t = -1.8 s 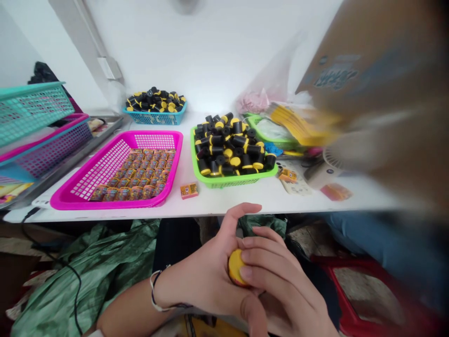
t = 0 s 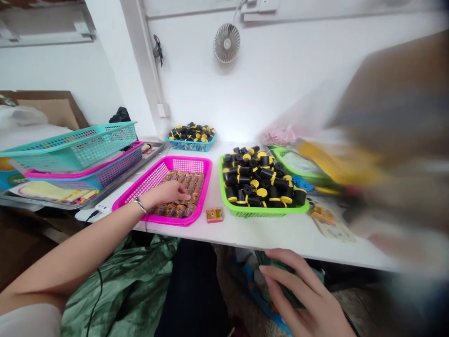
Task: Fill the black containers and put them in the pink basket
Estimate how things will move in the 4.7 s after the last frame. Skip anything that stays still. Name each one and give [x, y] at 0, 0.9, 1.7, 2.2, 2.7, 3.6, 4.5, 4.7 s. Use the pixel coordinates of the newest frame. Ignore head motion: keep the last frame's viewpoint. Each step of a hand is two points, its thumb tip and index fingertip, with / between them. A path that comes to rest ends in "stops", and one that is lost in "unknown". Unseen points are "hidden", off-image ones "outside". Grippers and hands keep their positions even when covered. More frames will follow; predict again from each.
black container with yellow lid: hidden [254, 193] [300, 259] [291, 271] [297, 274] [291, 285] [293, 289] [290, 294]
yellow printed label sleeve: hidden [216, 214] [231, 232] [266, 273] [271, 288] [260, 283] stops
left hand: [194, 197]/[187, 199] [216, 229]/[230, 222] [216, 240]/[230, 235] [264, 271]/[257, 266] [258, 287]/[270, 254] [272, 301]/[250, 240] [278, 299]/[273, 277] [279, 300]/[274, 278]
right hand: [277, 279]/[262, 271] [247, 193]/[248, 184] [297, 271]/[302, 249] [296, 277]/[302, 267] [305, 277]/[300, 252] [289, 302]/[303, 277] [286, 306]/[313, 292] [278, 309]/[307, 298]

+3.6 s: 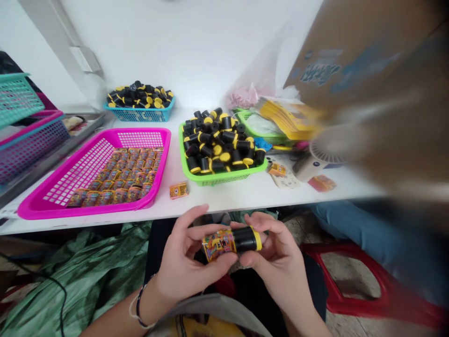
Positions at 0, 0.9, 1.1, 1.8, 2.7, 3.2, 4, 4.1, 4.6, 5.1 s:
black container with yellow lid: [246, 240] [248, 242] [245, 247] [245, 260] [247, 256] [247, 254] [239, 247] [236, 234] [230, 222] [226, 242]
yellow printed label sleeve: [219, 245] [219, 243] [218, 244] [211, 262] [222, 261] [225, 259] [228, 250] [231, 241] [227, 231] [225, 260]
left hand: [231, 256]/[208, 207] [235, 255]/[229, 238] [235, 256]/[229, 240] [239, 285]/[224, 255] [240, 285]/[238, 233] [248, 287]/[240, 240] [236, 246]/[239, 230] [231, 233]/[237, 223] [232, 217]/[234, 212] [251, 249]/[235, 210]
right hand: [244, 256]/[257, 229] [241, 259]/[264, 241] [236, 262]/[259, 248] [240, 267]/[256, 265] [242, 253]/[245, 251] [239, 257]/[246, 252] [246, 248]/[251, 214] [249, 238]/[247, 212] [229, 244]/[235, 213] [232, 259]/[226, 232]

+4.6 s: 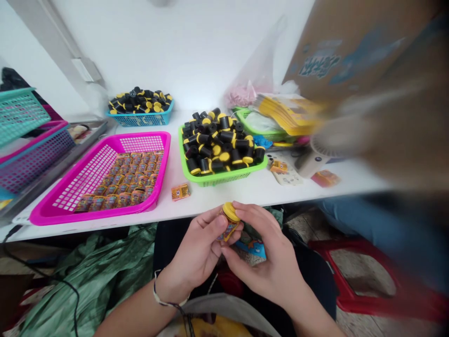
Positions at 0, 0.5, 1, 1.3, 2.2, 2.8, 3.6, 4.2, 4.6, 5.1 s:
black container with yellow lid: [229, 221] [226, 241] [221, 247] [222, 259] [132, 183] hidden hidden hidden hidden hidden
yellow printed label sleeve: [227, 230] [226, 259] hidden hidden hidden hidden hidden hidden hidden hidden
black container with yellow lid: hidden hidden hidden hidden hidden [238, 144] [256, 224] [257, 233] [267, 235] [262, 227]
yellow printed label sleeve: hidden hidden hidden hidden hidden [182, 190] [208, 204] [230, 240] [237, 239] [236, 234]
left hand: [231, 217]/[233, 212] [250, 247]/[235, 209] [256, 279]/[231, 207] [265, 308]/[232, 207] [140, 180]/[138, 181] [175, 205]/[191, 191] [206, 211]/[215, 204] [237, 244]/[237, 225] [239, 238]/[234, 219] [225, 233]/[213, 195]
right hand: [230, 243]/[233, 212] [233, 258]/[225, 231] [229, 267]/[223, 253] [231, 292]/[221, 266] [233, 227]/[222, 222] [226, 142]/[228, 133] [257, 232]/[257, 218] [258, 240]/[257, 218] [272, 242]/[275, 211] [266, 233]/[269, 208]

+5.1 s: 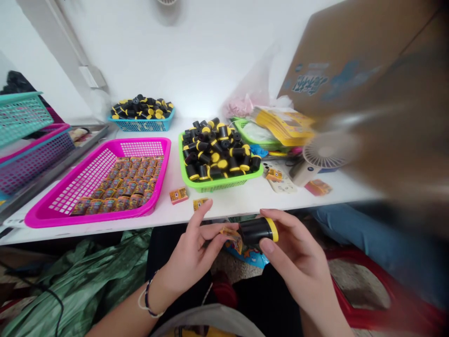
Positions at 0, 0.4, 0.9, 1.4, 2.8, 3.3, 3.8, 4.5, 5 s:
black container with yellow lid: [257, 231] [251, 235] [257, 235] [256, 245] [261, 248] [258, 246] [260, 245] [268, 251] [267, 253]
yellow printed label sleeve: [232, 239] [236, 247] [234, 247] [228, 250] [232, 255] [234, 256] [233, 246] [234, 264] [251, 256]
left hand: [222, 238]/[212, 201] [227, 237]/[244, 209] [219, 240]/[196, 196] [231, 249]/[194, 192] [240, 270]/[237, 205] [239, 256]/[253, 229] [255, 268]/[254, 234] [273, 283]/[273, 254] [284, 297]/[279, 249]
right hand: [261, 237]/[264, 214] [255, 242]/[257, 217] [260, 240]/[263, 220] [254, 246]/[256, 236] [252, 258]/[247, 237] [258, 251]/[245, 231] [258, 246]/[251, 229] [269, 241]/[256, 240] [279, 249]/[255, 245]

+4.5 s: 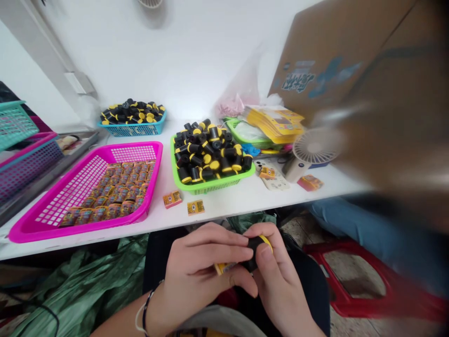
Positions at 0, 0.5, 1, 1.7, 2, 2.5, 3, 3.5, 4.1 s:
black container with yellow lid: [257, 251] [255, 252] [275, 246] [265, 251] [253, 254] [254, 250] [245, 256] [241, 251] [228, 239]
yellow printed label sleeve: [221, 267] [237, 257] [211, 236] [228, 255] [226, 256] [224, 252] [224, 267] [224, 253] [223, 253]
left hand: [260, 283]/[258, 254] [270, 296]/[263, 249] [226, 236]/[208, 238] [229, 236]/[241, 245] [226, 232]/[245, 242] [252, 270]/[247, 237] [250, 276]/[245, 248] [242, 270]/[236, 233] [224, 233]/[216, 202]
right hand: [256, 241]/[246, 240] [266, 248]/[245, 245] [291, 248]/[272, 232] [268, 257]/[264, 235] [252, 267]/[251, 240] [247, 252]/[245, 232] [249, 261]/[237, 225] [248, 265]/[257, 237] [223, 275]/[224, 228]

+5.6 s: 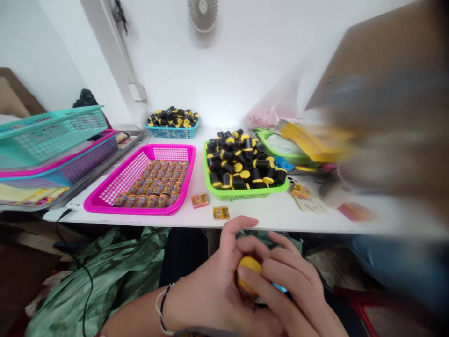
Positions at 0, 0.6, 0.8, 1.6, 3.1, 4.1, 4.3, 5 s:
black container with yellow lid: [249, 276] [148, 184] hidden hidden hidden hidden hidden hidden
yellow printed label sleeve: [245, 288] [148, 186] hidden hidden hidden hidden hidden hidden
black container with yellow lid: hidden hidden hidden [254, 180] [283, 239] [261, 241] [261, 242] [252, 251]
yellow printed label sleeve: hidden hidden hidden [221, 219] [246, 245] [234, 253] [238, 255] [234, 250]
left hand: outside/[257, 229] [158, 179]/[154, 180] [158, 184]/[154, 184] [213, 230]/[224, 222] [238, 244]/[236, 222] [258, 256]/[258, 239] [259, 257]/[265, 237] [245, 268]/[271, 241]
right hand: [255, 302]/[240, 276] [262, 255]/[255, 242] [255, 224]/[249, 217] [251, 185]/[243, 174] [291, 242]/[297, 224] [271, 233]/[278, 250] [270, 232]/[275, 251] [241, 273]/[271, 270]

